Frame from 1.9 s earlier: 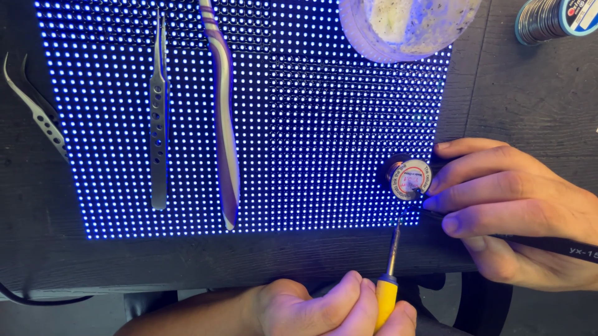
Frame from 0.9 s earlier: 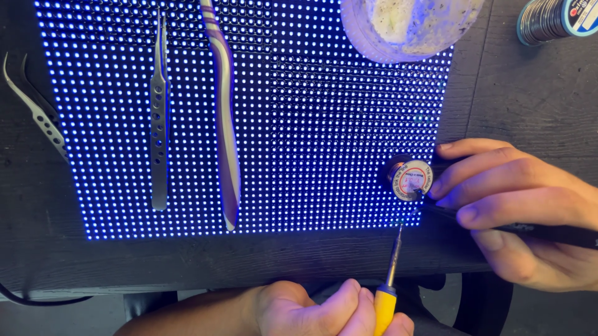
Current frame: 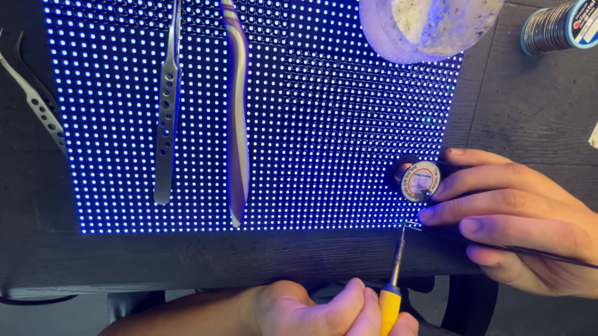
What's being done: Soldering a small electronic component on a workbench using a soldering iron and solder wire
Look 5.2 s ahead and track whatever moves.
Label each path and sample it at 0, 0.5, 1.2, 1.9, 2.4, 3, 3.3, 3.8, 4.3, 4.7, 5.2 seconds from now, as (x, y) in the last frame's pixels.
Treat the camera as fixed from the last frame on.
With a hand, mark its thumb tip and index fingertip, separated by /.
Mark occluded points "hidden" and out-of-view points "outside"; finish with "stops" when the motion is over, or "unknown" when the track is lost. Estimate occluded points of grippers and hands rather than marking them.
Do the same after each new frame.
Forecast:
left hand: (393, 314)/(404, 316) (395, 308)/(403, 314) (394, 305)/(402, 310) (394, 306)/(402, 311) (394, 303)/(403, 313) (395, 301)/(402, 308) (396, 301)/(403, 304) (396, 295)/(402, 299) (396, 296)/(401, 301) stops

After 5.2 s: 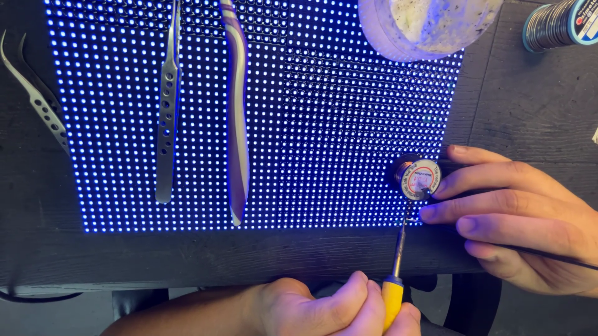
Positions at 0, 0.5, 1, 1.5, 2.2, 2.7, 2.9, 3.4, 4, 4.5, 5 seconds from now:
black tweezers: (523, 249) (524, 250) (525, 250) (523, 249) (525, 249) (523, 250) (523, 250) (522, 251) (523, 252) (528, 256) (534, 263)
left hand: (398, 301)/(402, 299) (400, 301)/(403, 301) (400, 304)/(403, 301) (400, 296)/(403, 298) (396, 299)/(400, 304) (396, 303)/(400, 304) (397, 301)/(400, 303) (398, 298)/(401, 302) (398, 300)/(400, 302) (398, 309)/(403, 312) (406, 322)/(412, 311)
right hand: (484, 250)/(460, 229) (483, 250)/(459, 229) (484, 250)/(456, 229) (483, 248)/(458, 230) (484, 249)/(458, 228) (483, 249)/(458, 228) (483, 249)/(458, 231) (483, 250)/(456, 230) (482, 249)/(457, 231) (484, 256)/(458, 235) (487, 261)/(465, 241)

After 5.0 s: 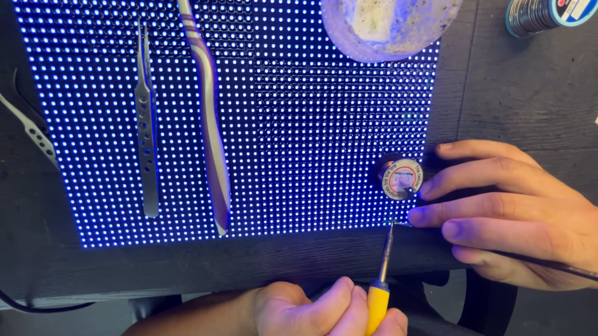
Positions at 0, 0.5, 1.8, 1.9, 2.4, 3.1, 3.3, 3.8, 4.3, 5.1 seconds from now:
black tweezers: (514, 257) (516, 257) (516, 258) (517, 252) (513, 245) (509, 247) (509, 248) (509, 248) (507, 250) (503, 249)
left hand: (392, 320)/(396, 309) (394, 323)/(398, 313) (394, 316)/(401, 309) (393, 314)/(399, 306) (383, 299)/(390, 294) (389, 304)/(391, 298) (389, 301)/(391, 296) (391, 307)/(392, 299) (390, 308)/(391, 300) (389, 322)/(391, 311)
right hand: (467, 255)/(444, 236) (470, 257)/(449, 236) (471, 263)/(448, 236) (475, 259)/(453, 233) (483, 242)/(460, 224) (477, 244)/(452, 226) (477, 245)/(451, 227) (477, 246)/(450, 229) (467, 246)/(440, 231) (464, 246)/(437, 230)

